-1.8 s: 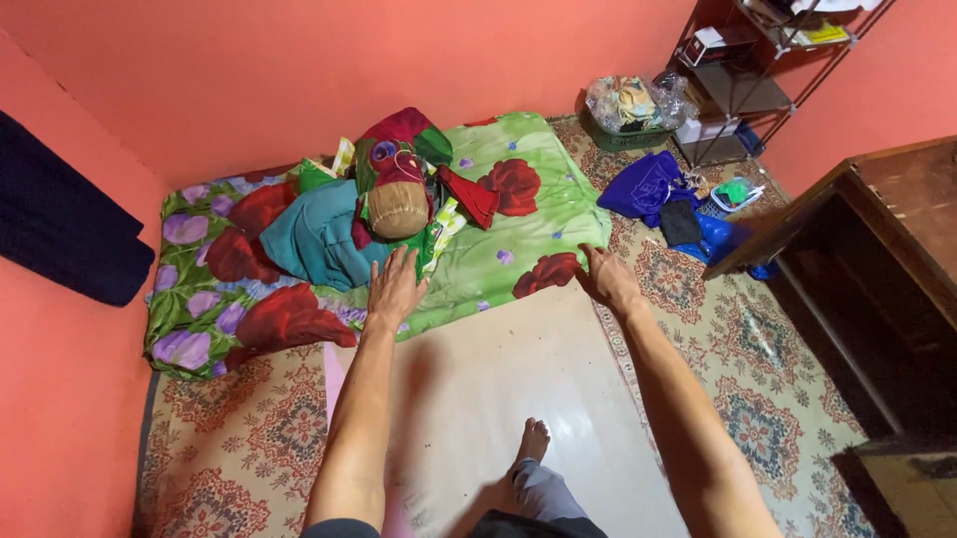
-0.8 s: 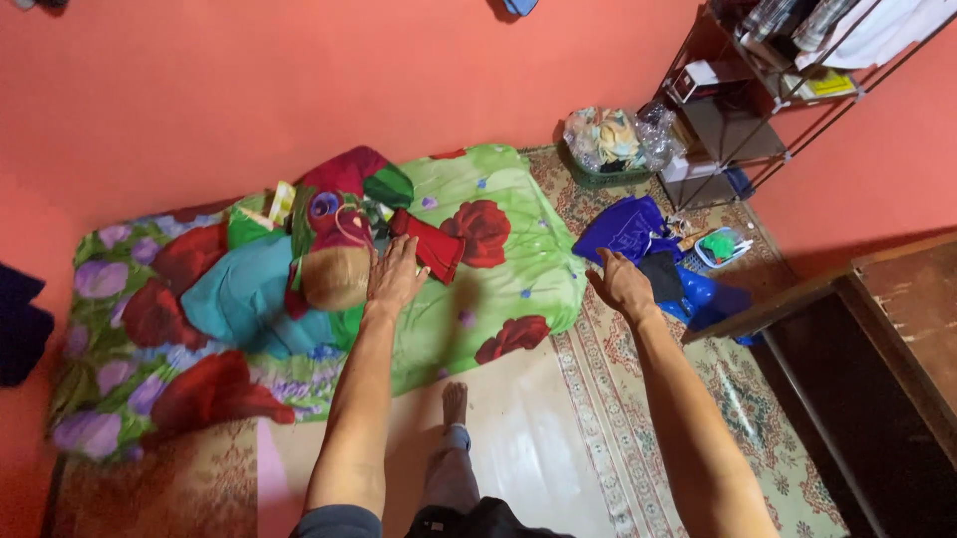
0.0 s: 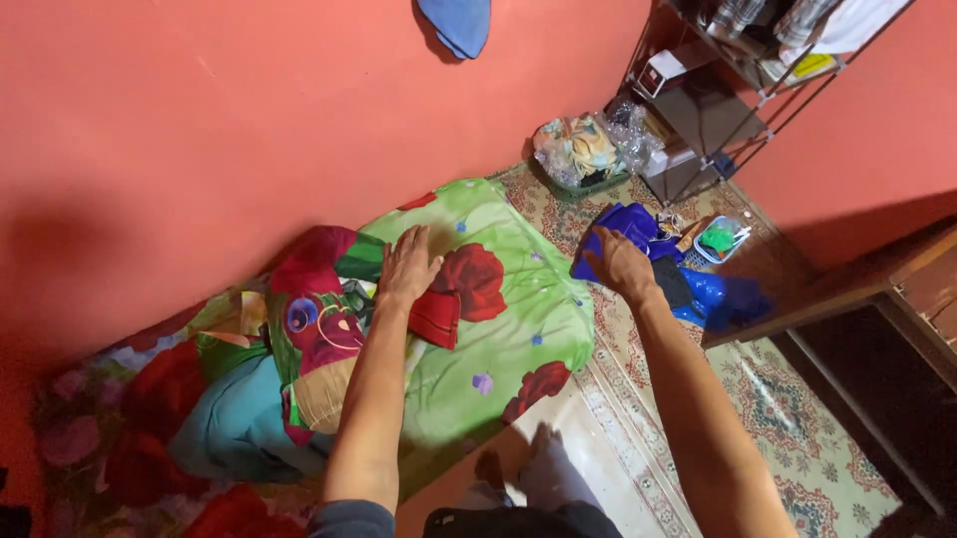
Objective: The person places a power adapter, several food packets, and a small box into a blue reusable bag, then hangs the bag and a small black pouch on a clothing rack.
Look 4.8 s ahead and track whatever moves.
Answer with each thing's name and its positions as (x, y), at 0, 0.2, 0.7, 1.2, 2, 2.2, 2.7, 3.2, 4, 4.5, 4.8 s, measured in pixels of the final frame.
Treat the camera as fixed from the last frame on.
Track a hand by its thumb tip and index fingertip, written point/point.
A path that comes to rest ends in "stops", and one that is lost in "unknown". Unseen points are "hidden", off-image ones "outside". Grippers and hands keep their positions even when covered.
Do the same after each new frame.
left hand: (440, 259)/(426, 228) (447, 246)/(435, 215) (493, 187)/(484, 161) (544, 135)/(538, 111) (587, 101)/(586, 80) (596, 98)/(595, 82) (637, 61)/(645, 45) (645, 98)/(657, 83) (616, 195)/(623, 188) (612, 206)/(617, 199) (612, 214)/(617, 206)
right hand: (585, 253)/(594, 231) (589, 243)/(599, 222) (616, 198)/(629, 180) (656, 161)/(669, 141) (685, 139)/(698, 129) (693, 135)/(706, 126) (713, 118)/(729, 121) (707, 142)/(724, 143) (664, 232)/(679, 229) (646, 230)/(657, 232) (642, 232)/(650, 237)

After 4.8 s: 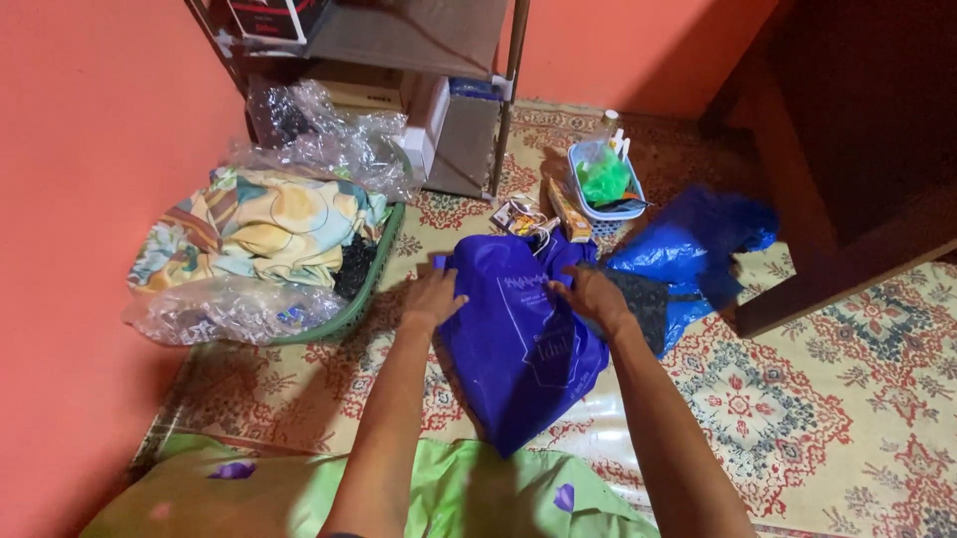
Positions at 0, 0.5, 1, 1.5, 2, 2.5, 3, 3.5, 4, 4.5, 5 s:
blue reusable tote bag: (520, 335) (528, 347) (520, 318) (515, 326) (518, 315) (522, 310) (524, 312) (522, 213) (519, 328) (511, 323) (511, 334)
left hand: (466, 296)/(455, 272) (481, 306)/(475, 280) (504, 277)/(469, 275) (522, 299)/(514, 280) (510, 302)/(476, 295) (486, 327)/(443, 322) (475, 341)/(466, 329) (406, 255)/(403, 254) (457, 323)/(454, 286) (424, 281)/(434, 264) (401, 272)/(402, 272)
right hand: (551, 281)/(561, 273) (544, 301)/(550, 303) (548, 252)/(557, 261) (512, 259)/(519, 264) (552, 323)/(557, 305) (550, 316)/(572, 286) (557, 297)/(562, 286) (624, 252)/(622, 249) (600, 295)/(585, 255) (553, 296)/(560, 263) (567, 334)/(563, 281)

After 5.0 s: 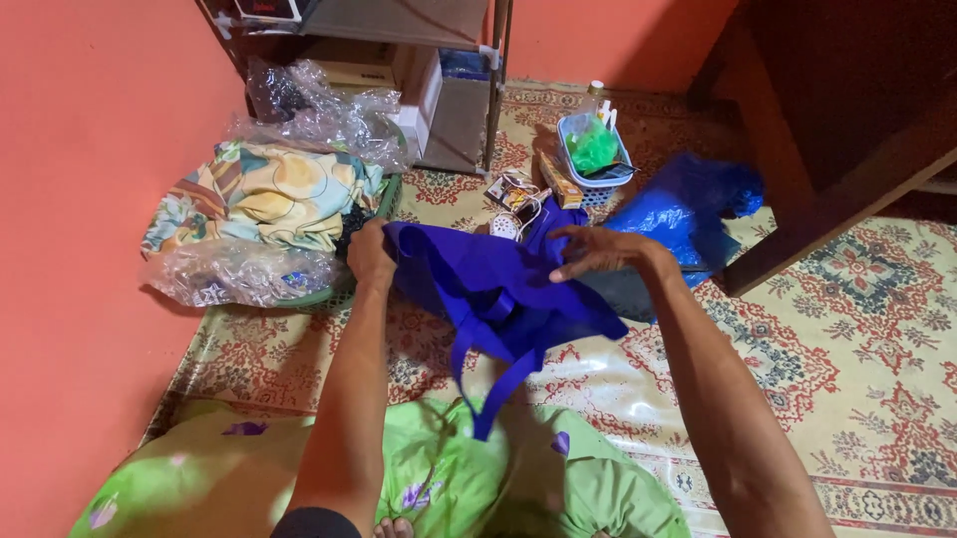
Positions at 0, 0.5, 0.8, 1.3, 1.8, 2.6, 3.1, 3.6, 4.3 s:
blue reusable tote bag: (501, 291) (482, 280) (502, 254) (505, 251) (507, 253) (511, 244) (514, 261) (533, 245) (510, 258)
left hand: (391, 234)/(392, 235) (407, 211)/(406, 206) (488, 217)/(434, 167) (471, 213)/(417, 197) (531, 287)/(474, 225) (456, 177)/(452, 171) (488, 313)/(475, 224) (448, 250)/(450, 255) (451, 187)/(427, 144)
right hand: (552, 280)/(549, 235) (533, 269)/(517, 238) (584, 200)/(575, 169) (594, 196)/(581, 161) (583, 175)/(572, 164) (664, 127)/(653, 151) (670, 116)/(671, 124) (708, 114)/(745, 94) (607, 186)/(612, 143)

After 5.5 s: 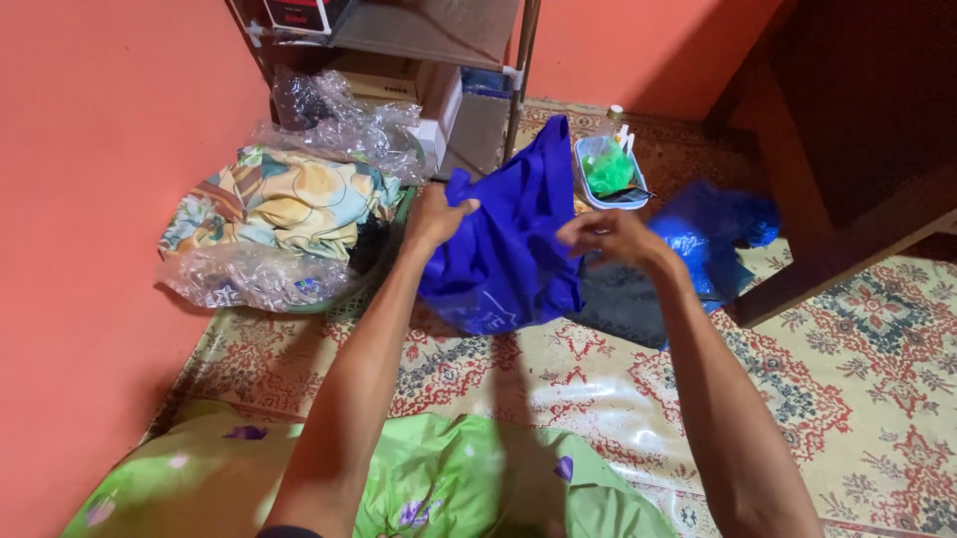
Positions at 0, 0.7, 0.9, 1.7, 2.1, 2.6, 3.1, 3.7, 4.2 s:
blue reusable tote bag: (505, 247) (508, 264) (505, 263) (505, 210) (501, 273) (497, 254) (501, 272) (506, 277) (503, 267)
left hand: (478, 205)/(466, 206) (495, 221)/(487, 222) (481, 214)/(476, 218) (344, 132)/(334, 118) (397, 203)/(387, 187) (393, 227)/(371, 219) (394, 223)/(373, 222) (377, 202)/(369, 206) (452, 171)/(430, 145)
right hand: (574, 239)/(563, 232) (496, 224)/(516, 230) (522, 236)/(526, 231) (689, 140)/(691, 157) (611, 217)/(610, 209) (626, 189)/(628, 191) (648, 216)/(640, 235) (634, 219)/(631, 228) (586, 195)/(593, 207)

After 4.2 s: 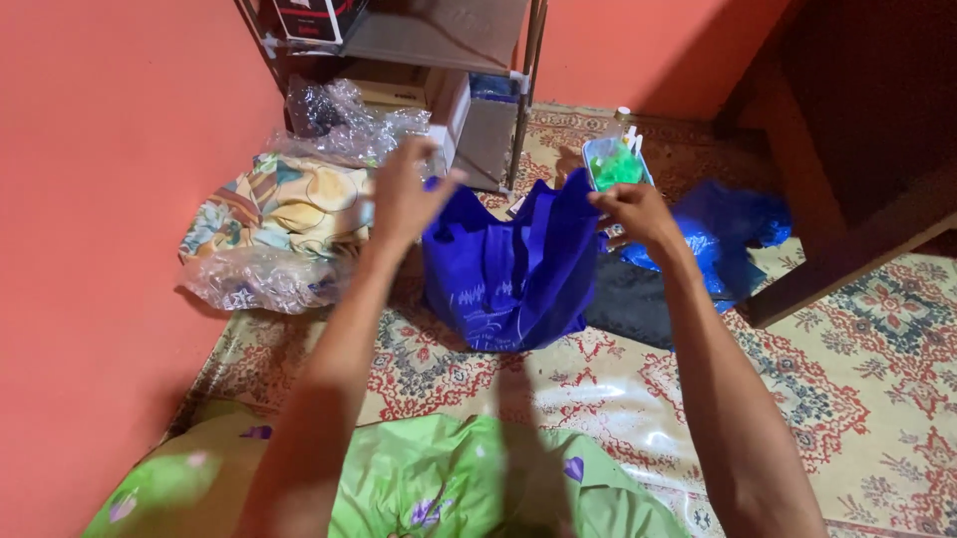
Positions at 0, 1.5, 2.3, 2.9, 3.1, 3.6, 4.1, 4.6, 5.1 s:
blue reusable tote bag: (511, 269) (456, 255) (514, 245) (524, 250) (517, 245) (391, 277) (389, 275) (397, 272) (374, 262)
left hand: (460, 174)/(438, 149) (433, 175)/(430, 159) (391, 204)/(399, 159) (406, 217)/(401, 206) (392, 234)/(384, 225) (297, 308)/(290, 308) (358, 247)/(298, 210) (333, 261)/(321, 224) (448, 241)/(455, 212)
right hand: (594, 197)/(601, 208) (583, 287)/(591, 293) (607, 206)/(606, 206) (660, 205)/(658, 205) (655, 183)/(651, 181) (425, 196)/(433, 156) (502, 261)/(499, 245) (471, 320)/(451, 294) (545, 270)/(543, 252)

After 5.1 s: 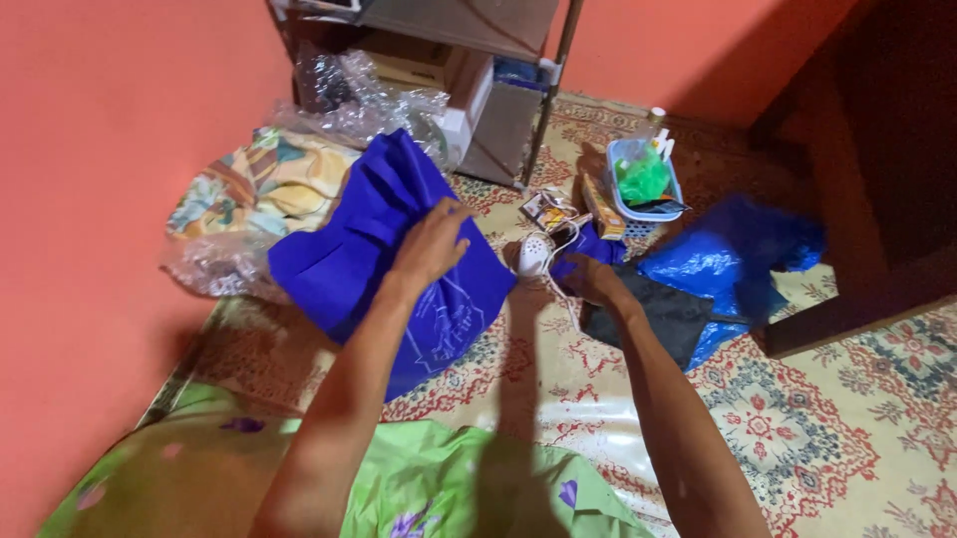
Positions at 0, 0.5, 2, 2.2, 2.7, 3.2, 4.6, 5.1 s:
white power adapter with cord: (532, 256) (532, 256) (542, 288) (543, 298) (547, 302) (547, 286) (568, 196) (590, 211)
left hand: (465, 243)/(476, 213) (514, 263)/(523, 237) (541, 289)/(547, 262) (535, 299)/(534, 273) (537, 308)/(545, 280) (545, 292)/(552, 265) (573, 227)/(549, 175) (580, 232)/(569, 184)
right hand: (563, 278)/(562, 257) (614, 286)/(607, 268) (558, 309)/(559, 312) (549, 315)/(560, 317) (562, 313)/(561, 311) (570, 283)/(570, 273) (596, 204)/(633, 155) (611, 215)/(624, 181)

